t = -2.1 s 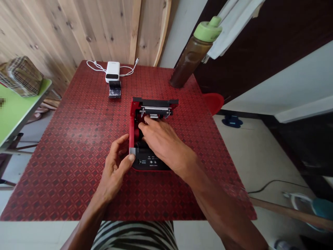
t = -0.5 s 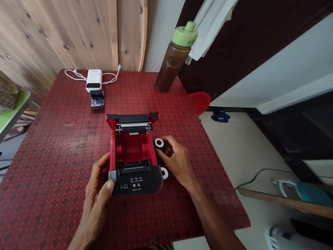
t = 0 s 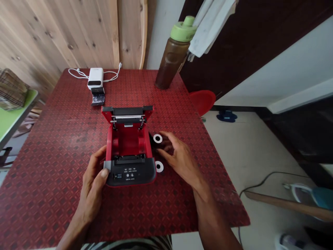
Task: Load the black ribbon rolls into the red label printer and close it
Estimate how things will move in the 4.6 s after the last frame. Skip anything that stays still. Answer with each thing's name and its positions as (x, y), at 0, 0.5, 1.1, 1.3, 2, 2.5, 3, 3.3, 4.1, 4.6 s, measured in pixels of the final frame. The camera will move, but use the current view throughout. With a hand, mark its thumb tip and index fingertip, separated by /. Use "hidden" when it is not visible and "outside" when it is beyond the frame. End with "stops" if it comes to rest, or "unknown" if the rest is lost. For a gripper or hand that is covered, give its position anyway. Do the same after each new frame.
black ribbon roll with white core: (159, 167) (159, 169) (201, 183) (126, 156) (127, 145) (129, 144) (124, 142) (126, 145) hidden hidden
left hand: (105, 164)/(108, 146) (103, 160)/(107, 147) (104, 160)/(110, 147) (105, 162)/(110, 148) (107, 164)/(111, 148) (107, 164)/(110, 148) (107, 163)/(110, 148) (107, 161)/(111, 147) (101, 154)/(107, 148) (114, 176)/(116, 158)
right hand: (160, 147)/(157, 134) (161, 174)/(157, 165) (183, 180)/(174, 168) (138, 163)/(129, 156) (134, 147)/(129, 149) (137, 144)/(129, 145) (131, 153)/(127, 159) (137, 158)/(130, 166) (141, 172)/(132, 168) (138, 168)/(132, 167)

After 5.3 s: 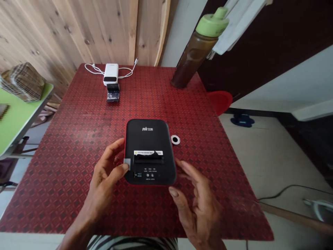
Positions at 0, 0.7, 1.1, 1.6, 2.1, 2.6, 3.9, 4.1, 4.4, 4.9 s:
black ribbon roll with white core: (175, 140) (175, 140) (175, 140) (175, 140) (175, 140) (175, 140) (231, 147) (170, 151) (144, 141) (144, 140)
black ribbon roll with white core: hidden (149, 151) (149, 151) (141, 144) (144, 139) (190, 169) (178, 166) stops
right hand: (172, 183)/(181, 162) (165, 183)/(174, 164) (183, 172)/(180, 159) (142, 141)/(139, 144) (148, 140)/(145, 144) (193, 176)/(187, 163) (213, 155)/(209, 143) (175, 159)/(166, 146) (156, 145)/(147, 144) (148, 139)/(145, 143)

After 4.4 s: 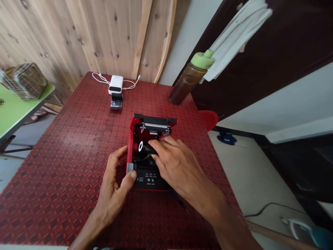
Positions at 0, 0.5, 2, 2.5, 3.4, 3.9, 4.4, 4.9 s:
left hand: (134, 168)/(129, 148) (133, 169)/(128, 148) (141, 118)/(135, 127) (137, 153)/(129, 137) (134, 157)/(129, 143) (133, 165)/(128, 149) (134, 167)/(126, 148) (128, 169)/(127, 151)
right hand: (156, 152)/(148, 151) (148, 147)/(145, 150) (162, 182)/(150, 177) (162, 181)/(151, 177) (166, 181)/(171, 161) (166, 189)/(178, 170) (166, 188)/(182, 169) (152, 151)/(146, 153)

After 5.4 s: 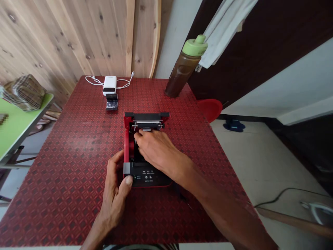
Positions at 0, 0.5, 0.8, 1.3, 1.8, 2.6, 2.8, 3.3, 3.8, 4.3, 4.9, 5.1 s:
black ribbon roll with white core: (138, 147) (184, 132) (182, 132) (169, 144) stops
black ribbon roll with white core: (174, 168) (174, 168) (174, 168) (174, 168) (172, 168) (141, 150) (138, 147) (140, 148) (140, 150) (143, 150) hidden hidden
left hand: (128, 172)/(126, 152) (129, 172)/(125, 152) (127, 172)/(124, 152) (127, 172)/(124, 153) (127, 171)/(124, 153) (129, 172)/(126, 153) (128, 173)/(125, 152) (130, 172)/(125, 152) (128, 172)/(126, 153) (120, 108)/(129, 117) (133, 151)/(129, 137) (133, 152)/(130, 136)
right hand: (142, 141)/(135, 141) (178, 136)/(180, 129) (175, 135)/(183, 132) (166, 149)/(165, 141) (175, 169)/(167, 163) (150, 152)/(144, 155) (147, 148)/(141, 149) (146, 146)/(139, 148) (144, 158)/(143, 166) (155, 166)/(149, 167) (159, 170)/(150, 171) (159, 170)/(150, 169)

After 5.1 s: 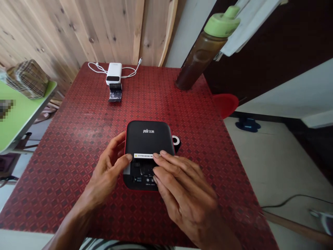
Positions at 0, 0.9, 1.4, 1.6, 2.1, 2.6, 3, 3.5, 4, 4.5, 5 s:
black ribbon roll with white core: (176, 142) (176, 142) (176, 142) (176, 142) (176, 142) (176, 142) (176, 142) (176, 142) (176, 142) (179, 141) (161, 149)
black ribbon roll with white core: hidden hidden (147, 150) (147, 150) (142, 144) (142, 143) (212, 175) (176, 176) (179, 178) stops
left hand: (134, 150)/(132, 132) (127, 161)/(125, 143) (129, 160)/(128, 143) (127, 160)/(126, 142) (129, 169)/(127, 143) (130, 169)/(127, 143) (130, 167)/(126, 143) (134, 165)/(127, 143) (134, 166)/(126, 143) (132, 167)/(127, 143) (130, 169)/(127, 144)
right hand: (162, 173)/(151, 172) (166, 190)/(179, 167) (166, 187)/(178, 163) (175, 185)/(180, 161) (145, 146)/(140, 148) (147, 145)/(143, 147) (203, 179)/(203, 162) (178, 179)/(170, 168) (214, 170)/(208, 166) (173, 144)/(171, 137) (169, 152)/(160, 145)

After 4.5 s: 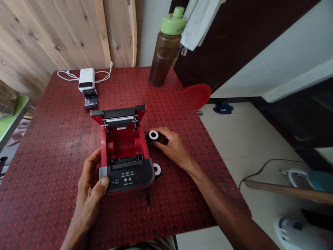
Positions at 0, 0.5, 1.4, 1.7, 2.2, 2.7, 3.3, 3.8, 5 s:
black ribbon roll with white core: (153, 137) (126, 148) (119, 143) (116, 145) (116, 151) hidden hidden hidden (119, 149)
left hand: (108, 171)/(104, 149) (106, 174)/(105, 150) (108, 172)/(104, 149) (107, 172)/(105, 149) (80, 124)/(89, 111) (105, 148)/(96, 132) (109, 156)/(106, 138) (105, 166)/(104, 147) (103, 165)/(105, 147)
right hand: (152, 140)/(148, 134) (140, 149)/(130, 145) (130, 143)/(121, 146) (131, 155)/(122, 164) (135, 161)/(127, 169) (139, 170)/(130, 171) (138, 170)/(127, 169) (150, 178)/(152, 158) (133, 148)/(122, 148)

